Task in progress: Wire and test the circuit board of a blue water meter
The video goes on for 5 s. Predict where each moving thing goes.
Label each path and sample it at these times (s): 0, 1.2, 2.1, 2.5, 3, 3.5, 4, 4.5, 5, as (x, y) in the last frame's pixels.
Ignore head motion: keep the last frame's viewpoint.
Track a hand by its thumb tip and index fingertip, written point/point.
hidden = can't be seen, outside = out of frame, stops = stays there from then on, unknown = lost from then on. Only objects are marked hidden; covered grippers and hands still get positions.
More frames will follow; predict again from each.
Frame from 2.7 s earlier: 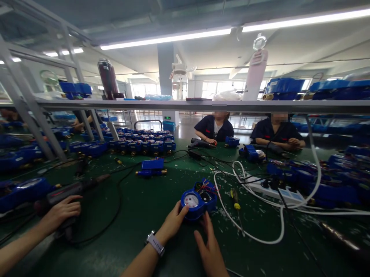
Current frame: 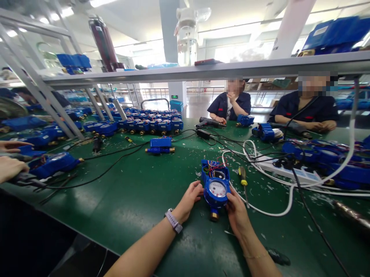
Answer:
blue water meter: (216, 191) (203, 204) stops
LCD circuit board in blue tray: hidden (183, 180) (186, 189) (186, 191) (186, 189) (188, 187) (188, 187) (190, 183) (190, 181)
left hand: (202, 184)/(202, 183) (183, 188)/(182, 170) (187, 200)/(189, 176) (187, 200)/(189, 180) (186, 197)/(186, 178) (190, 194)/(187, 177) (191, 194)/(187, 177) (197, 199)/(187, 173) (196, 193)/(186, 173)
right hand: (226, 191)/(225, 184) (219, 198)/(210, 192) stops

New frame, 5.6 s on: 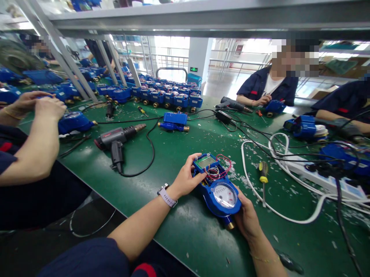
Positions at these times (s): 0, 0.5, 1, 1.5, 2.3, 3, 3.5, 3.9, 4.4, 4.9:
left hand: (207, 173)/(202, 156) (204, 168)/(198, 156) (204, 167)/(199, 155) (205, 170)/(199, 156) (206, 170)/(200, 155) (202, 165)/(199, 155) (202, 165)/(198, 155) (203, 165)/(198, 156) (206, 172)/(199, 157) (204, 172)/(198, 156)
right hand: (237, 191)/(225, 181) (238, 191)/(229, 179) (239, 192)/(230, 180) (239, 191)/(230, 180) (224, 189)/(226, 175) (212, 164)/(211, 168) (214, 164)/(214, 167) (216, 166)/(213, 169) (215, 172)/(214, 175) (218, 171)/(214, 171)

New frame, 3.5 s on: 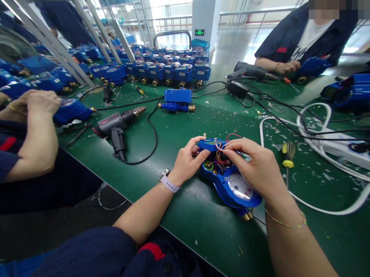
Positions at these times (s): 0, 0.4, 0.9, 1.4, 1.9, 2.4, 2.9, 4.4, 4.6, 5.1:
left hand: (210, 151)/(205, 139) (211, 152)/(206, 140) (216, 160)/(207, 141) (213, 161)/(206, 140) (210, 162)/(205, 139) (209, 161)/(204, 139) (208, 161)/(204, 139) (208, 167)/(203, 141) (211, 160)/(203, 140) (210, 153)/(207, 139)
right hand: (226, 150)/(225, 154) (228, 152)/(225, 156) (228, 160)/(225, 164) (232, 159)/(226, 158) (231, 162)/(228, 167) (227, 166)/(227, 173) (224, 172)/(223, 179) (221, 179)/(216, 177) (226, 168)/(221, 169) (230, 153)/(225, 154)

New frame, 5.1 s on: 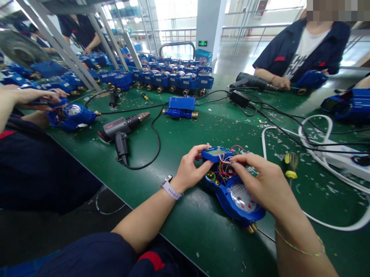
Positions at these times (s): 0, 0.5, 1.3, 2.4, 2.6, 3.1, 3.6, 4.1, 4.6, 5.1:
blue water meter: (234, 193) (236, 193) (242, 188) (235, 194) stops
LCD circuit board in blue tray: (216, 155) (214, 159) (232, 154) (220, 157) stops
left hand: (213, 162)/(210, 148) (218, 165)/(208, 153) (236, 173)/(232, 132) (207, 159)/(210, 146) (206, 159)/(209, 146) (208, 160)/(209, 146) stops
right hand: (234, 163)/(229, 163) (231, 166)/(231, 170) (246, 159)/(236, 162) (226, 168)/(231, 178) (227, 169)/(229, 171) (236, 167)/(235, 169) (237, 166)/(231, 170) (236, 168)/(231, 169) (227, 168)/(236, 175) (227, 171)/(234, 175)

